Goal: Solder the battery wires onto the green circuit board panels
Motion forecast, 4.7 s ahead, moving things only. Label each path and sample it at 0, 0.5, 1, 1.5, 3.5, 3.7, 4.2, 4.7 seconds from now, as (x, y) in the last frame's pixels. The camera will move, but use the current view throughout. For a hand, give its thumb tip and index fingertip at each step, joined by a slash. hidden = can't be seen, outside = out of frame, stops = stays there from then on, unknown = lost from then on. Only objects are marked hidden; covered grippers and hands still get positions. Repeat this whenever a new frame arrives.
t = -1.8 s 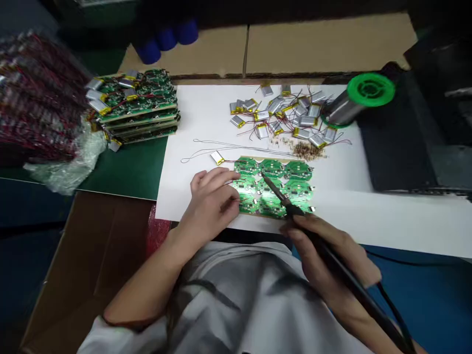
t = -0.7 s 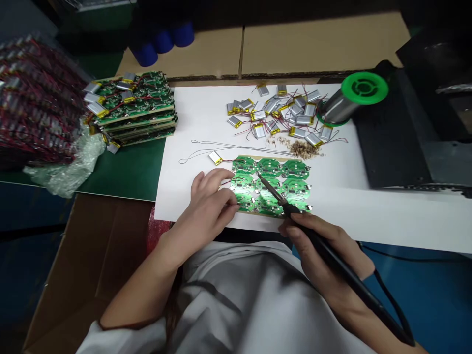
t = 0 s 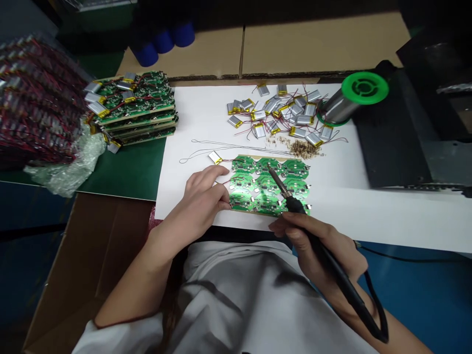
black soldering iron: (319, 248) (275, 217) (277, 213) (319, 245) hidden (352, 223) (369, 225) (373, 213)
silver battery with yellow tape and wires: hidden hidden hidden hidden hidden hidden (236, 112) (288, 183)
left hand: (224, 198)/(226, 207) (226, 200)/(228, 208) (234, 199)/(238, 205) (232, 193)/(236, 200) (225, 177)/(231, 184) (240, 134)/(239, 139) (250, 115)/(248, 120) (301, 183)/(298, 185)
right hand: (285, 228)/(282, 217) (255, 211)/(246, 210) (250, 206)/(250, 200) (287, 230)/(289, 210) unknown

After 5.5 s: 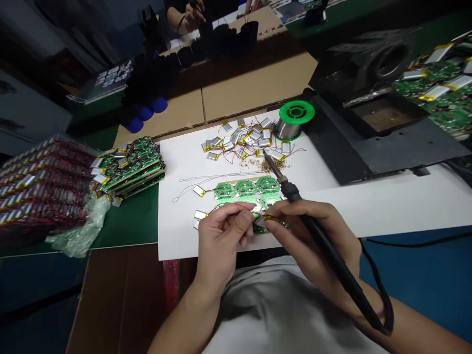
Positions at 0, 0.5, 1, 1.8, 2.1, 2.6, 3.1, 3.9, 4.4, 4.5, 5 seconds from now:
black soldering iron: (312, 228) (285, 240) (263, 228) (257, 230) (277, 227) (280, 226) (298, 213) (333, 207) (349, 206) stops
silver battery with yellow tape and wires: (251, 218) (199, 229) hidden hidden hidden hidden hidden hidden hidden hidden hidden
left hand: (256, 209)/(256, 210) (199, 213)/(199, 216) (223, 219)/(230, 220) (222, 220)/(228, 221) (226, 220)/(231, 223) (238, 224)/(242, 232) (236, 214)/(241, 220) (230, 206)/(236, 210) (231, 191)/(234, 198) (233, 193)/(235, 200) (235, 194)/(239, 199)
right hand: (270, 223)/(283, 213) (261, 225)/(249, 222) (247, 224)/(239, 224) (247, 220)/(235, 224) (243, 224)/(244, 219) (252, 227)/(254, 219) (265, 211)/(263, 194) (296, 193)/(299, 172) (308, 187)/(310, 178) (308, 187)/(310, 179) (302, 190)/(303, 182)

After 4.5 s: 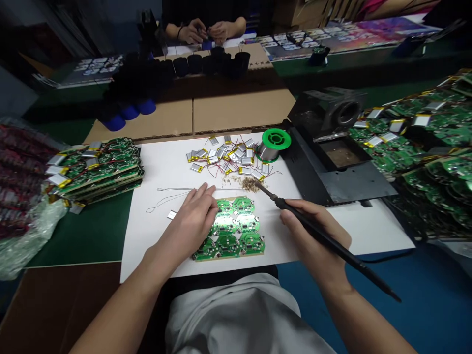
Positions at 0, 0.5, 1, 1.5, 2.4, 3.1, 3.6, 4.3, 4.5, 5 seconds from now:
black soldering iron: (316, 231) (313, 231) (314, 233) (300, 243) (280, 262) (289, 247) (291, 240) stops
left hand: (213, 208)/(215, 216) (215, 210)/(218, 215) (203, 209)/(208, 214) (212, 211)/(215, 217) (212, 205)/(215, 212) (211, 206)/(216, 213) (215, 204)/(217, 210) (211, 206)/(214, 211) stops
right hand: (282, 210)/(284, 202) (278, 212)/(279, 205) (280, 210)/(282, 202) (267, 226)/(269, 220) (248, 242)/(245, 233) (259, 231)/(260, 221) (260, 223)/(262, 212) (252, 227)/(253, 218) (251, 226)/(251, 218) (257, 227)/(258, 216)

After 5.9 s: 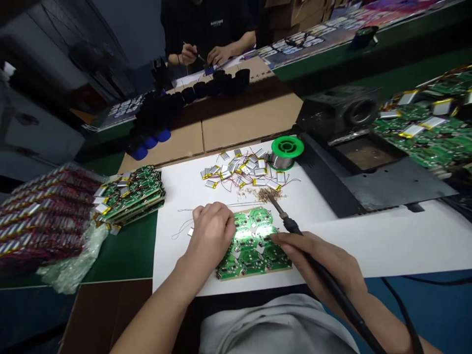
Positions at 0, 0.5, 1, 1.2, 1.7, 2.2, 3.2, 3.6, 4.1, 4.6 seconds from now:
black soldering iron: (321, 272) (323, 268) (314, 263) (307, 260) (307, 265) (307, 269) (343, 245) (342, 245) (343, 248) (336, 284)
silver battery with yellow tape and wires: hidden (211, 180) (216, 246) (223, 256) (232, 266) (227, 265) hidden hidden hidden hidden
left hand: (226, 219)/(233, 227) (214, 187)/(217, 187) (232, 238)/(236, 246) (238, 250)/(243, 256) (251, 262)/(258, 262) (249, 261)/(253, 266) (230, 240)/(236, 247) stops
right hand: (285, 245)/(274, 235) (287, 244)/(277, 233) (271, 241)/(267, 230) (259, 243)/(264, 232) (258, 255)/(266, 241) (258, 255)/(263, 246) (298, 225)/(296, 211) (298, 223)/(294, 216) (301, 226)/(296, 218) (298, 263)/(297, 258)

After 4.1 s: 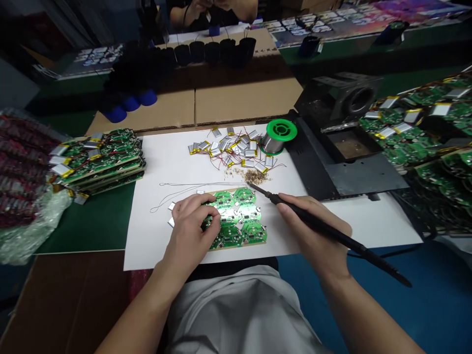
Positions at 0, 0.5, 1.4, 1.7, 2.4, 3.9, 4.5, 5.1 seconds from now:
black soldering iron: (316, 224) (305, 253) (291, 267) (299, 260) (304, 254) (298, 253) (289, 271) (289, 260)
right hand: (281, 205)/(278, 197) (274, 236)/(275, 231) (260, 249)/(256, 245) (268, 242)/(269, 238) (272, 237)/(274, 229) (263, 236)/(263, 229) (255, 246)/(252, 242) (261, 234)/(254, 228)

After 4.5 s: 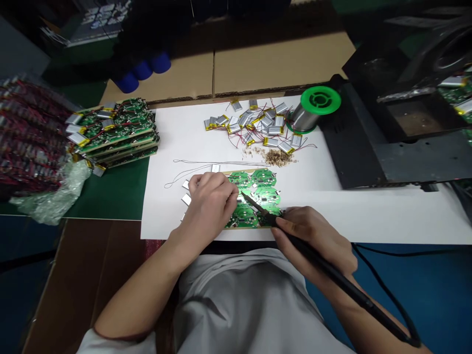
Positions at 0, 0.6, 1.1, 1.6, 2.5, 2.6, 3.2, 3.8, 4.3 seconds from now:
black soldering iron: (313, 256) (312, 245) (320, 237) (327, 236) (326, 226) (324, 229) (304, 243) (302, 245) (304, 225)
silver battery with yellow tape and wires: hidden hidden hidden (209, 132) (233, 216) (232, 217) (228, 219) (214, 213) (203, 208)
left hand: (230, 191)/(234, 202) (231, 191)/(234, 200) (221, 144)/(233, 145) (221, 129)/(226, 131) (251, 215)/(258, 220) (249, 214)/(256, 221) (239, 218)/(252, 217) (233, 213)/(248, 196) (221, 200)/(226, 203)
right hand: (273, 228)/(273, 223) (281, 217)/(275, 210) (295, 212)/(286, 209) (295, 214)/(291, 209) (273, 210)/(283, 199) (268, 217)/(280, 201) (260, 224)/(266, 220) (262, 233)/(268, 229) (269, 211)/(273, 199)

